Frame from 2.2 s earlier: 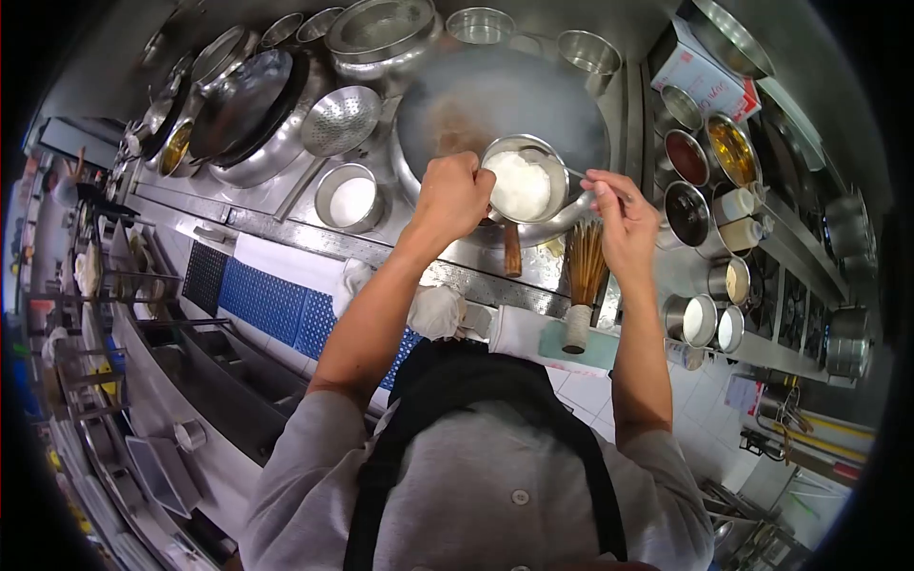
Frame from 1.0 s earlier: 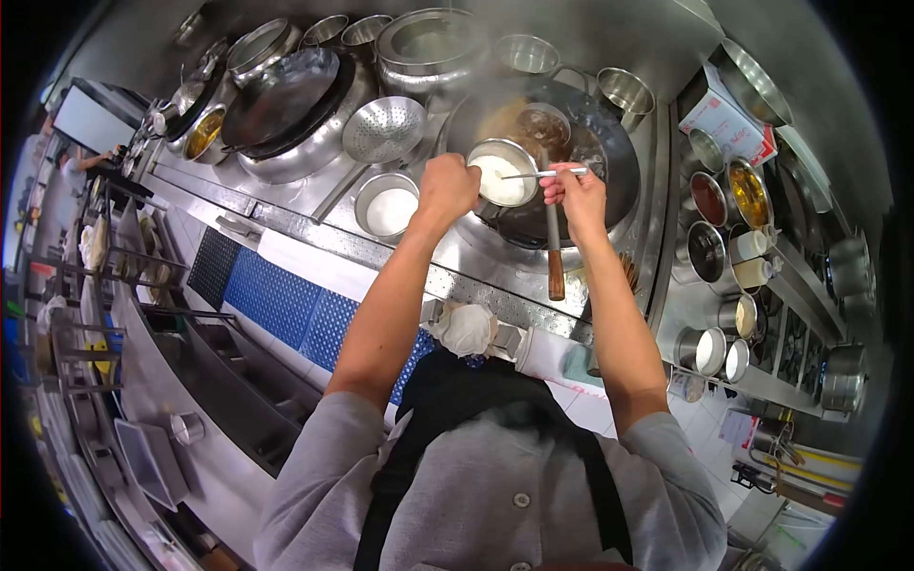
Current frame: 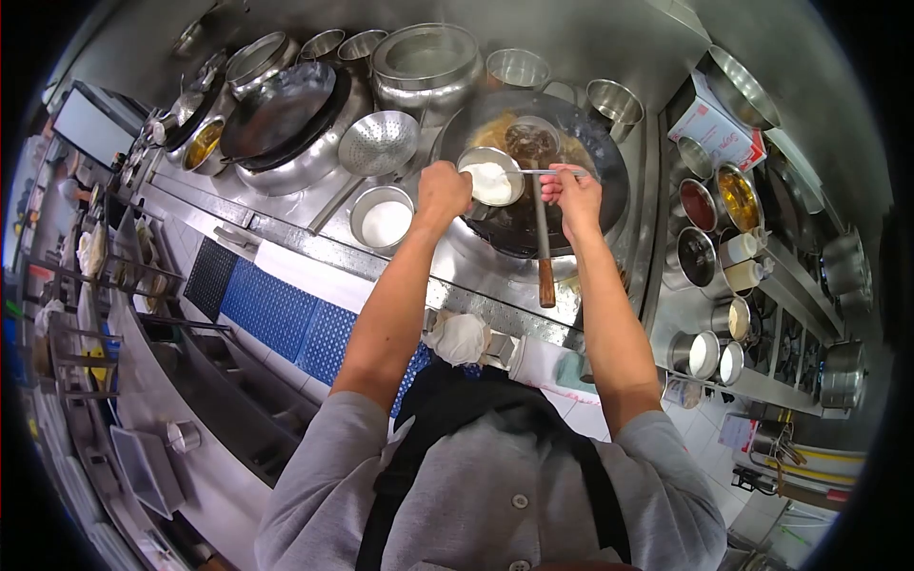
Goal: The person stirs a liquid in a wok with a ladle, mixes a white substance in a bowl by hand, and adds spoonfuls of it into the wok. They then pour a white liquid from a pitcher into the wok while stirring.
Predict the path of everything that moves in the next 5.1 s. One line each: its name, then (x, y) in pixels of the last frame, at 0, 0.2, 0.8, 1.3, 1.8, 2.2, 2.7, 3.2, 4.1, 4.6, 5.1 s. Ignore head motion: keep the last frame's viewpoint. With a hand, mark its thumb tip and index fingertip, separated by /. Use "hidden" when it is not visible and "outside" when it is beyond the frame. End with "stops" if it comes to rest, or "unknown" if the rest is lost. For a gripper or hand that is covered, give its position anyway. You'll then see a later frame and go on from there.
steel cup of white seasoning: (490, 178) (482, 176) (483, 174) (485, 175) (502, 181) (661, 258) (725, 309) (708, 308) stops
small metal spoon: (526, 171) (561, 150) (523, 162) (520, 179) (560, 163) (659, 234) (714, 293) (731, 309) hidden hidden hidden
long ladle with wooden handle: (540, 214) (540, 214) (540, 214) (540, 214) (540, 214) (540, 214) (540, 214) (540, 214) (560, 226) (573, 211) (575, 215)
left hand: (461, 174)/(458, 185) (456, 170)/(452, 180) (459, 172)/(454, 183) (457, 171)/(454, 183) (478, 178)/(473, 190) (641, 247)/(636, 260) (714, 308)/(710, 316) (715, 373)/(708, 361) (406, 513)/(422, 499) (435, 349)/(442, 337) (507, 274)/(508, 256)
right hand: (561, 168)/(553, 165) (583, 147)/(576, 147) (570, 164)/(561, 162) (545, 170)/(537, 172) (595, 157)/(588, 157) (704, 269)/(714, 257) (658, 413)/(657, 408) (639, 361)/(642, 346) (545, 290)/(558, 278) (560, 288)/(576, 262) (572, 298)/(586, 269)

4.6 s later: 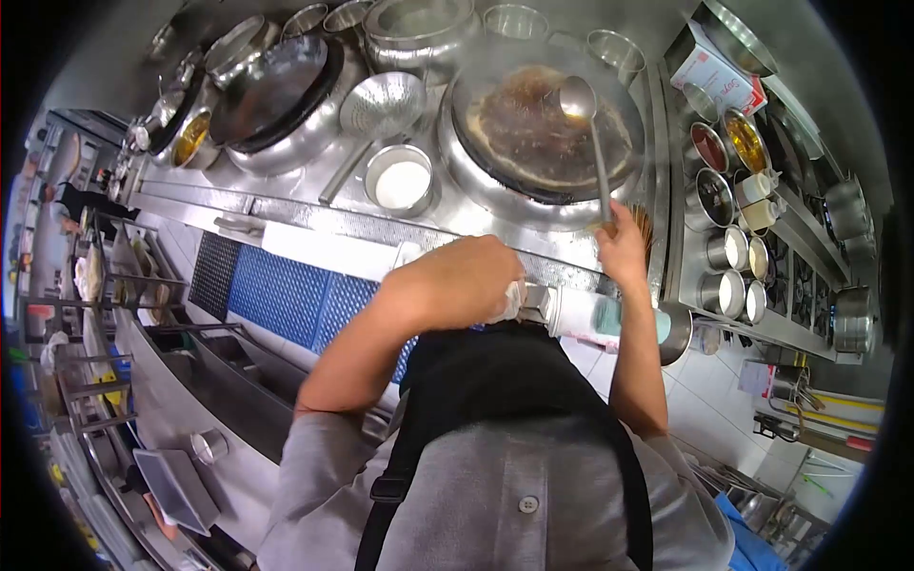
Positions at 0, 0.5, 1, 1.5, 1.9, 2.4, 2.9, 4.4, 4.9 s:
long ladle with wooden handle: (597, 154) (600, 159) (601, 176) (581, 174) (645, 117) (622, 132) (589, 174) (617, 128) (596, 180)
left hand: (498, 298)/(501, 285) (551, 216)/(549, 198) (563, 201)/(551, 206) (562, 200)/(549, 207) (561, 199)/(548, 208) (563, 200)/(549, 208) (562, 199)/(549, 208) (552, 182)/(547, 181) (397, 36)/(389, 24)
right hand: (598, 230)/(609, 203) (610, 239)/(620, 210) (625, 251)/(630, 221) (610, 226)/(604, 207) (671, 208)/(677, 173) (627, 192)/(640, 163) (610, 232)/(607, 208) (641, 218)/(649, 183) (576, 258)/(581, 260)

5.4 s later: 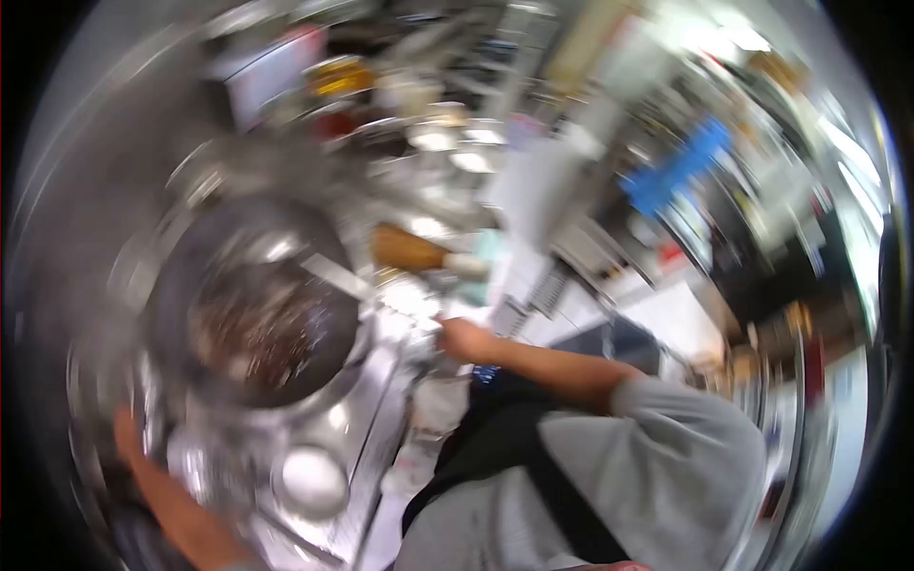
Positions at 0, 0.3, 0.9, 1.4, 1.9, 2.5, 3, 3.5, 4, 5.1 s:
long ladle with wooden handle: (343, 280) (341, 287) (338, 305) (337, 310) (343, 306) (351, 278) (339, 284) (330, 290) (336, 296) (336, 296)

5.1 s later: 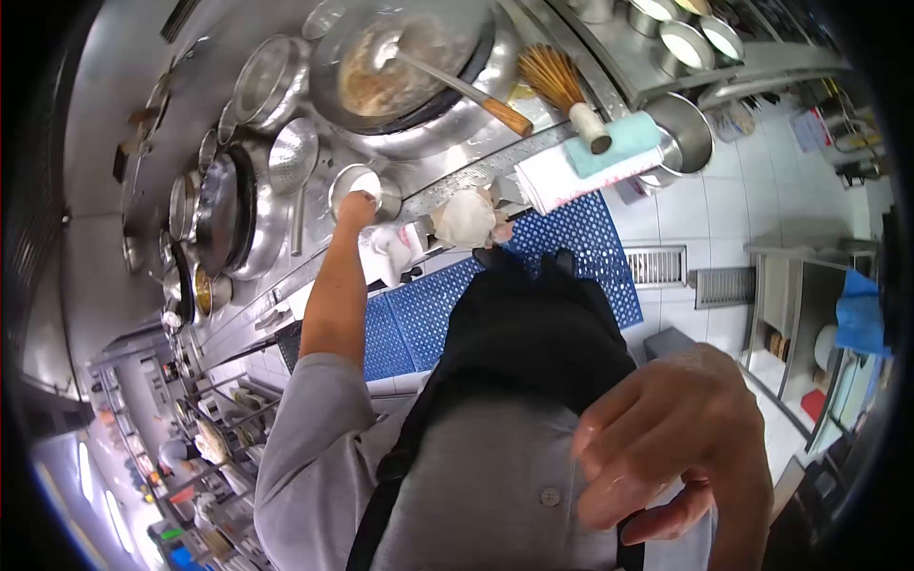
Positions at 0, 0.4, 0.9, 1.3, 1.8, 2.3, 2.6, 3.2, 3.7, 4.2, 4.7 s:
long ladle with wooden handle: (450, 81) (450, 81) (446, 71) (440, 77) (454, 65) (458, 72) (456, 67) (467, 60) (448, 76) (446, 86) (457, 74)
steel pitcher of white slurry: (363, 193) (363, 193) (363, 193) (363, 193) (363, 193) (363, 193) (363, 193) (363, 193) (358, 192) (319, 181) (270, 116)
left hand: (373, 201)/(372, 201) (368, 210)/(367, 201) (385, 204)/(382, 204) (370, 182)/(373, 186) (385, 180)/(386, 180) (385, 195)/(382, 198) (316, 158)/(315, 154) (272, 96)/(273, 99) (344, 211)/(336, 214) (300, 212)/(298, 221) (252, 141)/(253, 152)
right hand: outside (511, 483)/outside (482, 111)/(471, 66) (435, 107)/(433, 99) (459, 100)/(452, 77) (486, 116)/(468, 85) (482, 123)/(461, 86) (467, 128)/(461, 93) (451, 89)/(450, 79) (448, 102)/(447, 87) (466, 106)/(464, 82)

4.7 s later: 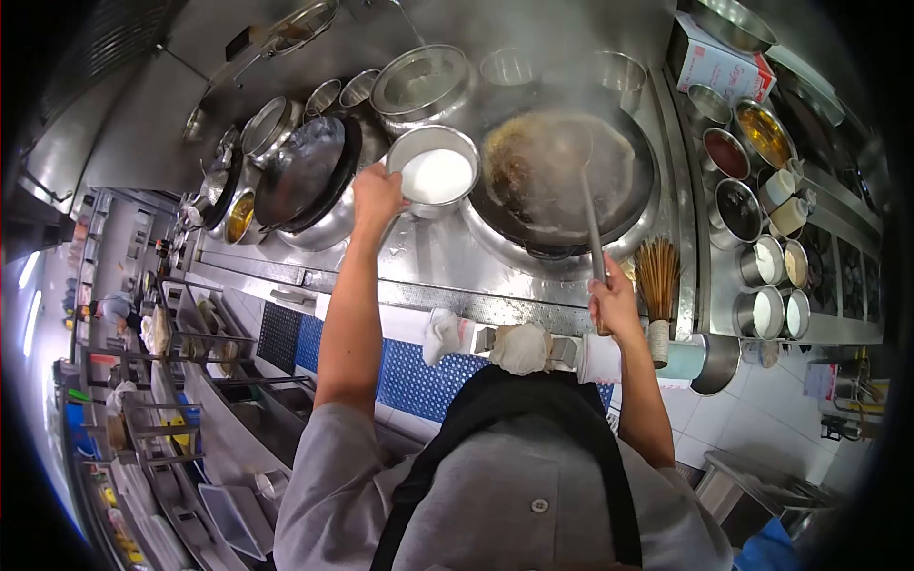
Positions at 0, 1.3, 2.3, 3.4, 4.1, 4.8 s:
long ladle with wooden handle: (591, 221) (586, 223) (612, 188) (595, 227) (610, 216) (591, 213)
steel pitcher of white slurry: (433, 170) (504, 93) (493, 86) (506, 94) (509, 92) (513, 88)
left hand: (398, 174)/(392, 187) (474, 86)/(463, 85) (460, 78)/(453, 78) (475, 86)/(469, 85) (481, 80)/(471, 79) (481, 76)/(472, 76)
right hand: (592, 284)/(601, 255) (614, 288)/(612, 261) (639, 268)/(637, 234) (616, 288)/(615, 258) (609, 283)/(621, 249) (595, 271)/(606, 240)

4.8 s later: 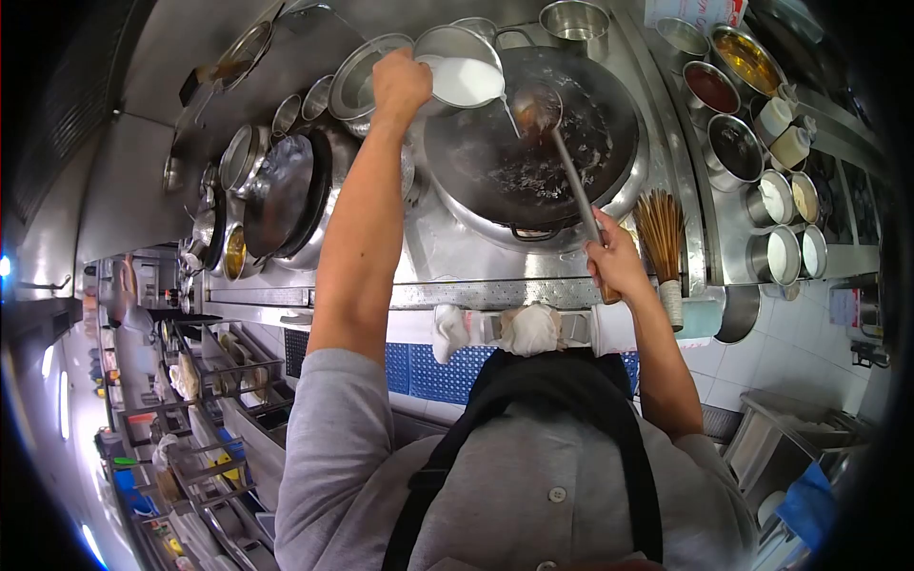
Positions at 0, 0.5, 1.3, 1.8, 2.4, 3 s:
long ladle with wooden handle: (573, 183) (610, 179) (591, 121) (605, 115) (592, 194) (596, 183)
steel pitcher of white slurry: (458, 67) (454, 62) (435, 68) (439, 72) (463, 73) (464, 65)
left hand: (420, 64)/(411, 66) (416, 60)/(406, 65) (394, 66)/(386, 69) (399, 72)/(391, 74) (425, 71)/(418, 71) (426, 62)/(417, 62)
right hand: (589, 246)/(595, 208) (630, 257)/(637, 212) (641, 225)/(637, 169) (630, 196)/(635, 146) (613, 266)/(616, 226) (611, 261)/(617, 221)

